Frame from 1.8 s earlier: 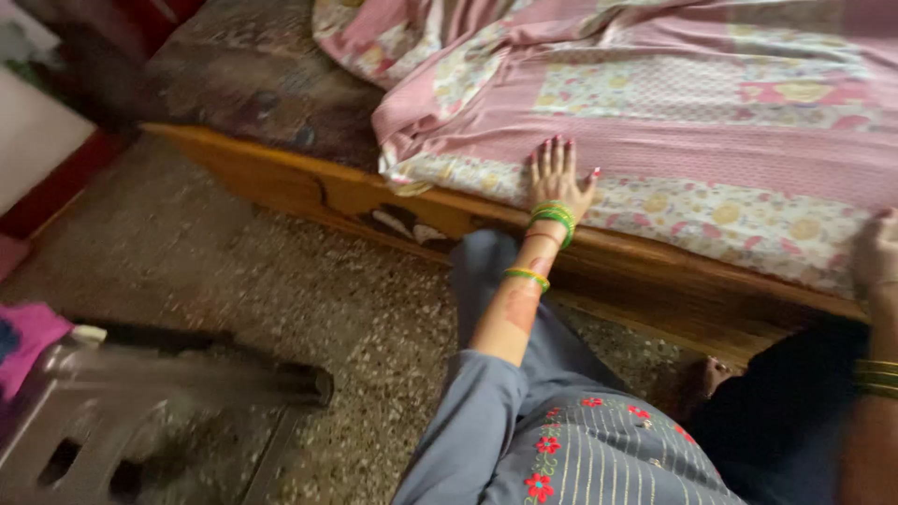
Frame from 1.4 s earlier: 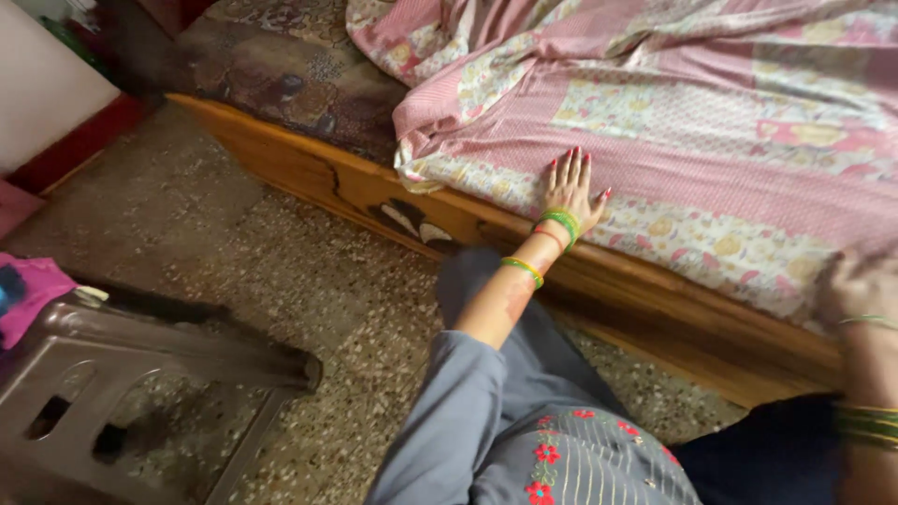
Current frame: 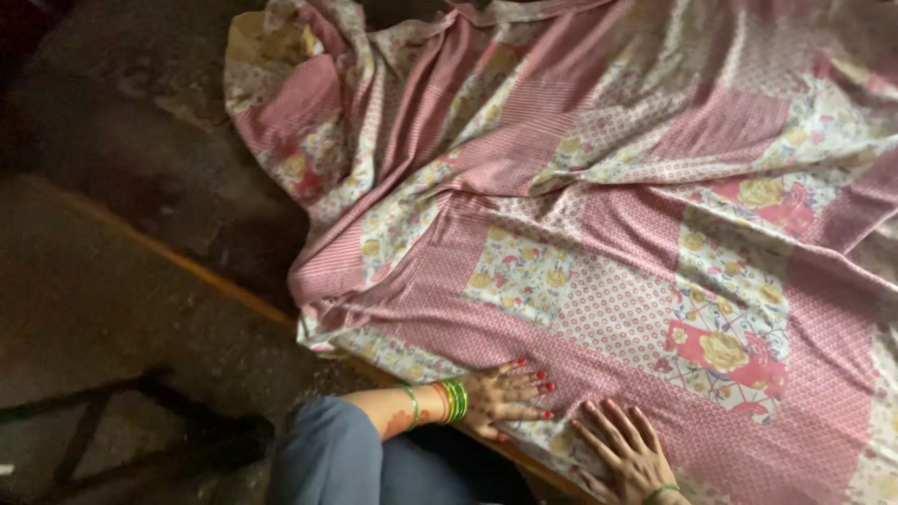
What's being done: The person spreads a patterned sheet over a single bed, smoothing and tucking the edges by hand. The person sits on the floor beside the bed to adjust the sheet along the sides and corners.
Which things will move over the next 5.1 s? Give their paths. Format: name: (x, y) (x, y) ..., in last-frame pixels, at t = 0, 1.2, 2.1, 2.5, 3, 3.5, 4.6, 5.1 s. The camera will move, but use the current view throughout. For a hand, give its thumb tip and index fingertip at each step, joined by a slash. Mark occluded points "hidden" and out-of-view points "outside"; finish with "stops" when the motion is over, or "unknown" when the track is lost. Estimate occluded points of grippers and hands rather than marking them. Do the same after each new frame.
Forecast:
pink floral patchwork bedsheet: (617, 224) (594, 212) stops
left hand: (507, 444)/(548, 419) outside outside outside/(408, 469) (285, 477)/(297, 436) outside/(98, 498) outside outside
right hand: (578, 471)/(577, 418) outside outside outside/(408, 476) (276, 483)/(280, 448) outside outside outside

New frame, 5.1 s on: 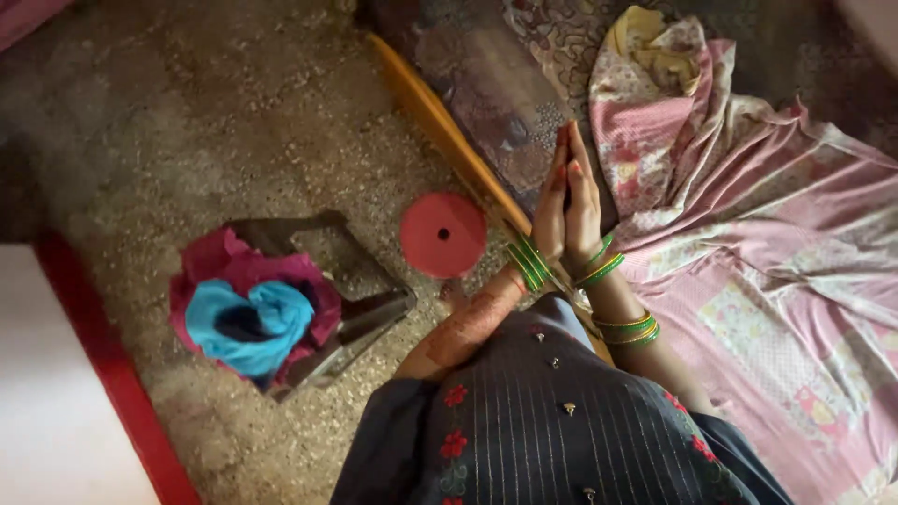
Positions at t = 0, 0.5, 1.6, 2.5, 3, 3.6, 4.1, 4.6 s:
left hand: (561, 174)/(564, 135) (557, 126)/(559, 97) (667, 65)/(671, 39) outside outside outside outside outside
right hand: (577, 166)/(575, 128) (571, 112)/(567, 85) (694, 55)/(688, 30) outside outside outside outside outside

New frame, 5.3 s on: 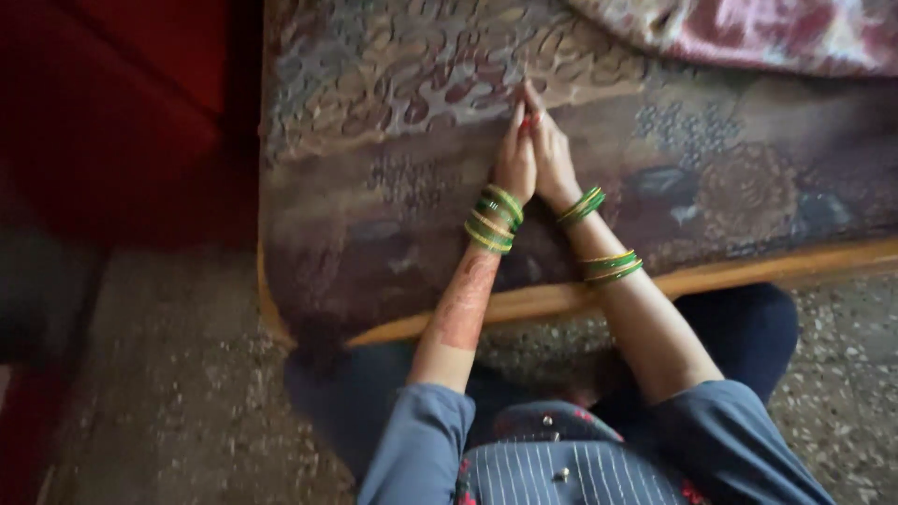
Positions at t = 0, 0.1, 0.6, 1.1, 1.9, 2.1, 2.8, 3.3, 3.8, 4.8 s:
pink floral patchwork bedsheet: (765, 31) (765, 31) (765, 31) (765, 31) (821, 93) (813, 85) (812, 98) (739, 90) (689, 99) (636, 63)
left hand: (526, 124)/(522, 99) (529, 129)/(526, 103) (544, 134)/(544, 110) (563, 134)/(564, 109) (532, 131)/(536, 114) (490, 137)/(507, 116) (484, 163)/(437, 142) (490, 170)/(473, 163) (460, 124)/(427, 104) (387, 50)/(369, 72)
right hand: (539, 114)/(530, 85) (542, 124)/(533, 95) (558, 126)/(556, 99) (697, 89)/(725, 65) (586, 194)/(589, 161) (715, 167)/(801, 144) (677, 159)/(699, 119) (558, 232)/(574, 184) (570, 237)/(580, 241) (593, 183)/(613, 137)

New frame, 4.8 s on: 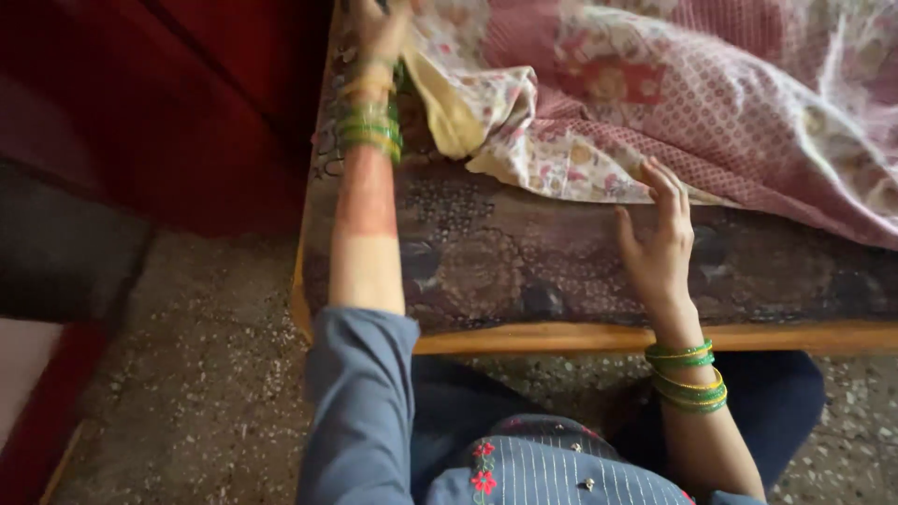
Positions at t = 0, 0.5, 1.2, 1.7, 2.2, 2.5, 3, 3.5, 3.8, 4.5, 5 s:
pink floral patchwork bedsheet: (673, 98) (681, 90) (740, 136) (776, 168) (725, 159) (706, 146) (690, 132) (794, 156) (788, 163) (839, 179) (758, 169)
left hand: (434, 66)/(414, 85) (484, 142)/(471, 125) (342, 165)/(347, 162) (395, 171)/(379, 168) (360, 203)/(349, 200) (380, 207)/(357, 189) (461, 100)/(434, 103) (574, 261)/(594, 257) (552, 268)/(572, 269) (552, 238)/(589, 227) (547, 246)/(589, 230)
right hand: (621, 207)/(645, 164) (609, 214)/(617, 211) (833, 250)/(811, 211) (822, 274)/(804, 264) (777, 273)/(859, 292) (716, 214)/(772, 184) (643, 217)/(681, 182) (739, 203)/(759, 181) (682, 82)/(739, 52) (827, 56)/(852, 41) (735, 36)/outside

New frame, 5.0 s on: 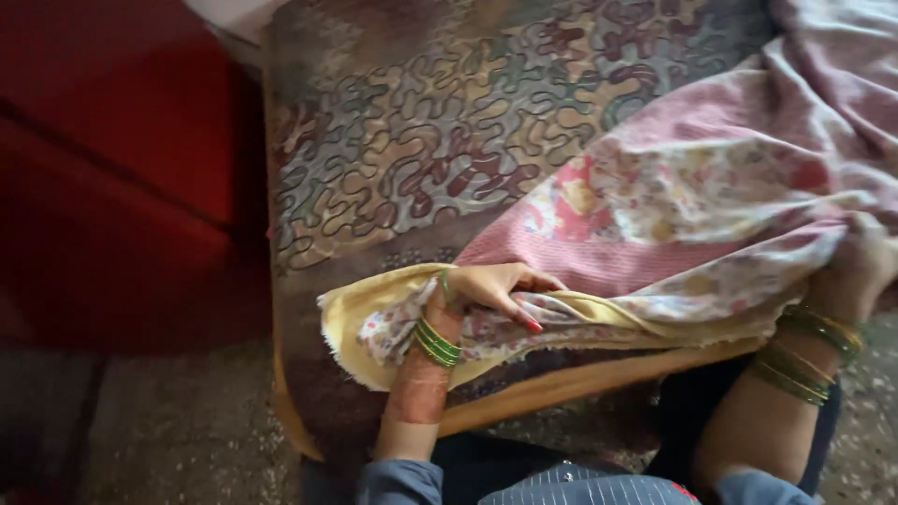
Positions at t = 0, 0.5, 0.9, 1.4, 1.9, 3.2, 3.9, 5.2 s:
pink floral patchwork bedsheet: (709, 196) (594, 166) (612, 172) (622, 203) (614, 241) (506, 243) (434, 237) (575, 225)
left hand: (533, 333)/(571, 302) (388, 204)/(387, 191) (399, 199)/(402, 195) (420, 272)/(374, 252) (329, 328)/(327, 317) (339, 373)/(341, 364) (339, 392)/(334, 384) (329, 371)/(326, 368)
right hand: (664, 96)/(672, 59) (371, 56)/(344, 19) (406, 328)/(378, 296) (628, 360)/(625, 317) (646, 355)/(633, 342) (396, 182)/(414, 182) (289, 214)/(277, 205) (613, 380)/(607, 343)

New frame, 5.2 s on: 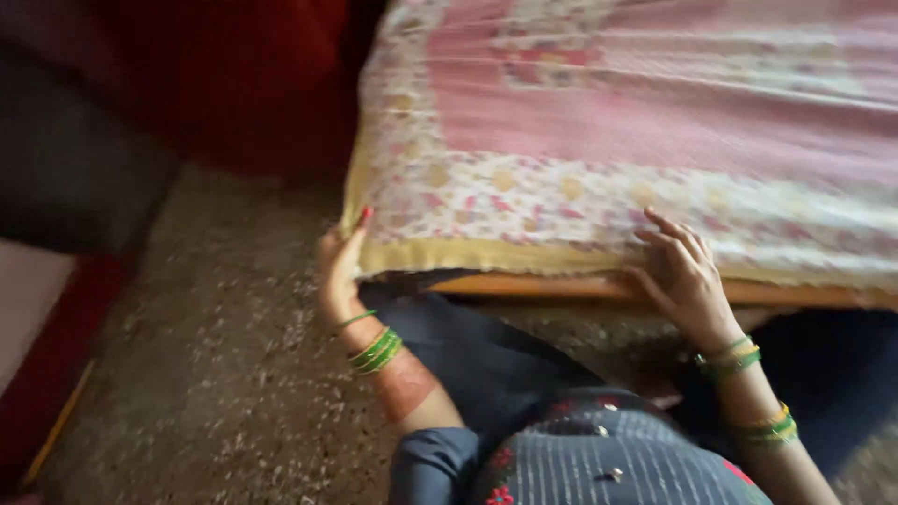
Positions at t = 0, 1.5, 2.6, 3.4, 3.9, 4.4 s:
pink floral patchwork bedsheet: (638, 126) (710, 110) (677, 127) (589, 155) (590, 153) (623, 107)
left hand: (370, 211)/(366, 215) (502, 232)/(515, 222) (477, 237)/(488, 214) (375, 241)/(380, 256) (371, 246)/(378, 251) (409, 200)/(394, 173)
right hand: (632, 267)/(637, 228) (775, 258)/(772, 243) (746, 291)/(746, 269) (734, 284)/(721, 273) (738, 293)/(726, 275) (709, 189)/(711, 172)

